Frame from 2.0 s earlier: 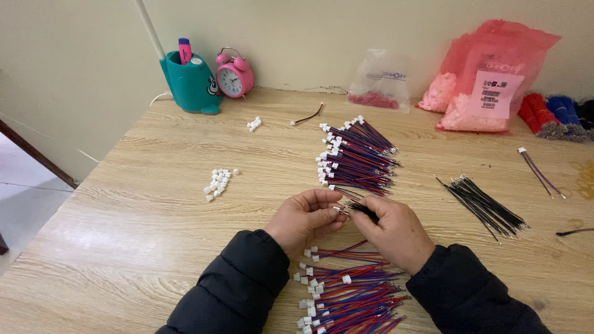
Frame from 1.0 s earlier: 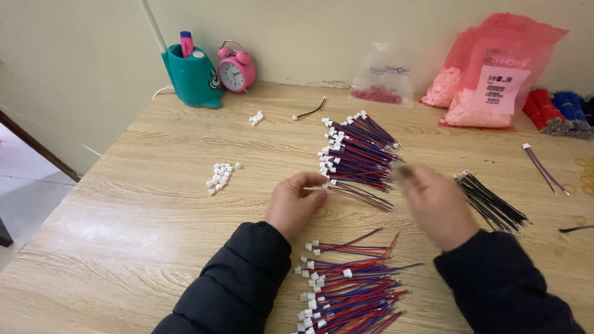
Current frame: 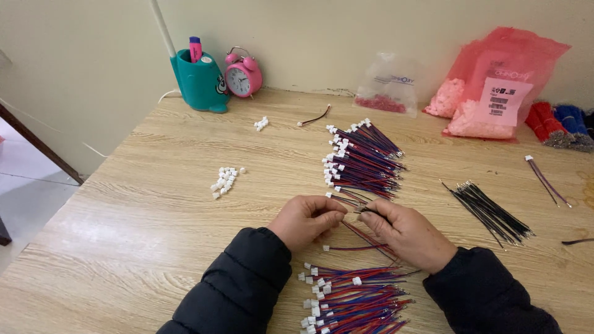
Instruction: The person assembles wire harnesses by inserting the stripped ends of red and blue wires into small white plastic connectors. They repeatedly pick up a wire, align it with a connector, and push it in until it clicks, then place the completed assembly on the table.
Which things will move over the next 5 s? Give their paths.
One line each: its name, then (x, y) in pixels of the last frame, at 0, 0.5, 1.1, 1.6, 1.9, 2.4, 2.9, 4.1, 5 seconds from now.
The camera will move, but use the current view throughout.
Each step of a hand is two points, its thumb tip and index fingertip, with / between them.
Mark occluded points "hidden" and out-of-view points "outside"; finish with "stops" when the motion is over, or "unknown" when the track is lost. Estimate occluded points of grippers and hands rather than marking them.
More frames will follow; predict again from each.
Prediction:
red-blue wire harness with white connector: (362, 232) (358, 226) (354, 214) (352, 214) (352, 217) (354, 218) (355, 218) (355, 213) hidden
red-blue wire harness with white connector: (365, 238) (365, 238) (365, 238) (365, 238) (365, 238) (365, 238) (365, 238) (361, 235) (354, 214)
left hand: (341, 216)/(347, 215) (345, 213)/(344, 216) (340, 210)/(346, 203) (340, 213)/(344, 200) (341, 215)/(343, 199) (342, 215)/(342, 198) (343, 216)/(344, 199) (338, 228)/(343, 215) (344, 211)/(342, 204)
right hand: (364, 218)/(362, 224) (359, 217)/(362, 225) (360, 214)/(353, 197) (362, 214)/(356, 208) (361, 218)/(361, 215) (357, 217)/(361, 218) (361, 218)/(364, 223) (369, 207)/(366, 202) (362, 216)/(358, 213)

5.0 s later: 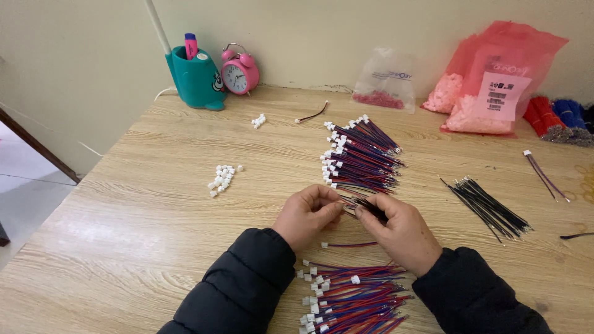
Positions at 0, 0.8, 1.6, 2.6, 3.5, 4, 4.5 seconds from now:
bunch of black wires: (371, 209) (371, 210) (373, 193) (368, 216) (370, 207) stops
red-blue wire harness with white connector: (353, 245) (353, 245) (353, 245) (349, 214) (350, 217) (348, 212) (349, 212)
left hand: (341, 207)/(339, 200) (341, 212)/(346, 206) (332, 200)/(335, 191) (340, 216)/(342, 211) (342, 210)/(344, 211) (333, 203)/(341, 202) (336, 207)/(342, 203)
right hand: (359, 212)/(356, 209) (358, 215)/(362, 212) (375, 194)/(366, 187) (356, 218)/(355, 218) (354, 217)/(354, 211) (356, 214)/(356, 212) (358, 212)/(355, 214)

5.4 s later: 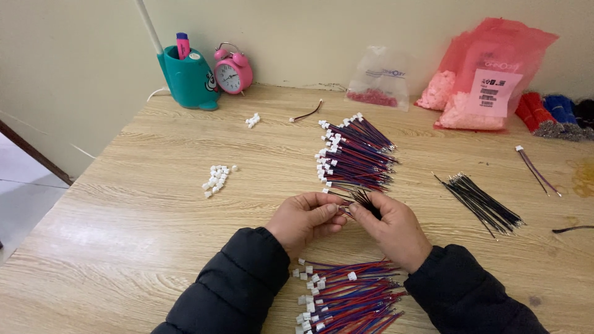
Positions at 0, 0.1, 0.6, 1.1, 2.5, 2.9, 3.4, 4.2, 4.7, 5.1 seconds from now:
bunch of black wires: (368, 204) (367, 204) (366, 206) (363, 209) (377, 178) (355, 204) (362, 213) (365, 208) stops
red-blue wire harness with white connector: hidden hidden hidden hidden (373, 258) (354, 233) (346, 218) (346, 212) stops
left hand: (335, 207)/(340, 203) (335, 207)/(340, 202) (334, 206)/(339, 201) (338, 210)/(340, 205) (361, 271)/(364, 264) (333, 222)/(339, 221) (340, 211)/(341, 210) (335, 207)/(341, 204) stops
right hand: (352, 206)/(350, 208) (352, 207)/(350, 210) (349, 202)/(346, 208) (347, 208)/(347, 210) (377, 188)/(374, 189) (358, 212)/(356, 212) stops

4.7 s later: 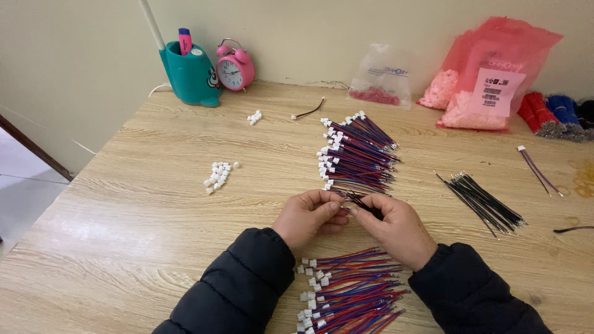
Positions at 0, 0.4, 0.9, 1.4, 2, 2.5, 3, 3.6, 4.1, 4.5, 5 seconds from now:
bunch of black wires: (368, 206) (368, 206) (367, 208) (363, 210) (351, 238) (357, 252) (373, 213) (369, 205) stops
red-blue wire harness with white connector: hidden hidden hidden hidden (336, 260) (338, 259) (359, 234) (360, 225) (364, 229) (362, 225) (353, 215)
left hand: (338, 205)/(342, 201) (339, 205)/(343, 202) (335, 205)/(341, 202) (341, 209)/(343, 206) (330, 203)/(332, 190) (331, 205)/(337, 195) (345, 210)/(348, 203) (344, 206)/(345, 202) (342, 209)/(344, 209) (338, 206)/(348, 199) (338, 203)/(343, 198)
right hand: (355, 211)/(353, 213) (356, 211)/(356, 212) (355, 211)/(356, 214) (350, 212)/(351, 213) (341, 250)/(352, 243) (348, 266)/(360, 264) (360, 220)/(358, 221) (362, 207)/(359, 212) (360, 207)/(357, 208) stops

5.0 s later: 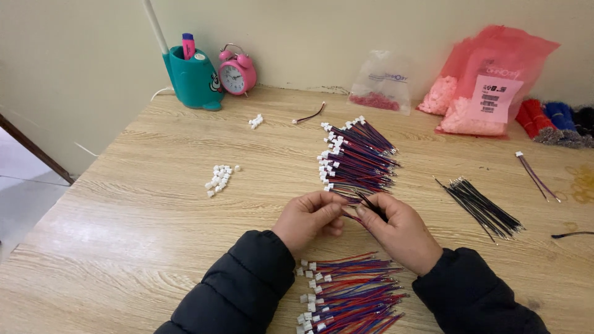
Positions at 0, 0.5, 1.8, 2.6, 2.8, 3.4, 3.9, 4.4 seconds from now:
bunch of black wires: (373, 207) (372, 210) (374, 187) (365, 227) (366, 222) (358, 211) (372, 212) (371, 213)
red-blue wire harness with white connector: (354, 218) (351, 214) (360, 217) (358, 204) (358, 204) hidden hidden hidden
red-blue wire harness with white connector: hidden hidden (345, 258) (350, 234) (352, 229) (362, 236) (353, 220) (349, 216)
left hand: (339, 206)/(344, 202) (340, 216)/(344, 203) (338, 210)/(341, 199) (335, 220)/(344, 213) (340, 229)/(347, 214) (341, 217)/(339, 216) (340, 215)/(344, 211) (338, 215)/(341, 201)
right hand: (362, 210)/(356, 208) (361, 213)/(357, 211) (370, 195)/(361, 199) (355, 239)/(362, 237) (355, 232)/(360, 229) (356, 218)/(358, 229) (359, 214)/(355, 215) (358, 215)/(353, 216)

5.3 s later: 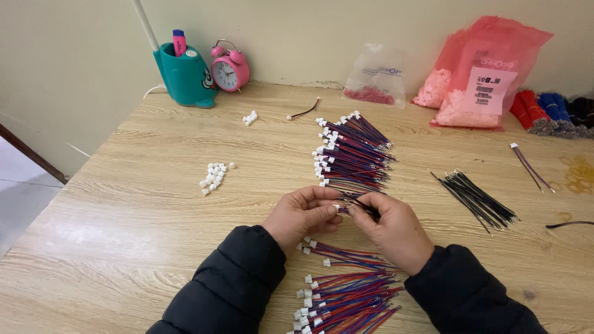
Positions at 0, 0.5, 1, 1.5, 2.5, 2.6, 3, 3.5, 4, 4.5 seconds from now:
bunch of black wires: (366, 207) (363, 210) (363, 210) (360, 211) (339, 209) (337, 216) (344, 198) (339, 199) (342, 204) (334, 219)
left hand: (335, 211)/(337, 197) (335, 209)/(336, 198) (335, 210)/(336, 204) (338, 213)/(338, 210) (320, 207)/(320, 183) (318, 221)/(316, 210) (315, 246)/(317, 239) (317, 184)/(319, 163) (302, 229)/(306, 214) (315, 245)/(312, 238)
right hand: (352, 209)/(349, 211) (349, 212)/(350, 213) (349, 213)/(349, 213) (350, 214)/(350, 216) (351, 214)/(343, 210) (346, 219)/(341, 218) (346, 197)/(346, 201) (344, 203)/(343, 210) (342, 210)/(334, 205) (332, 220)/(324, 220)

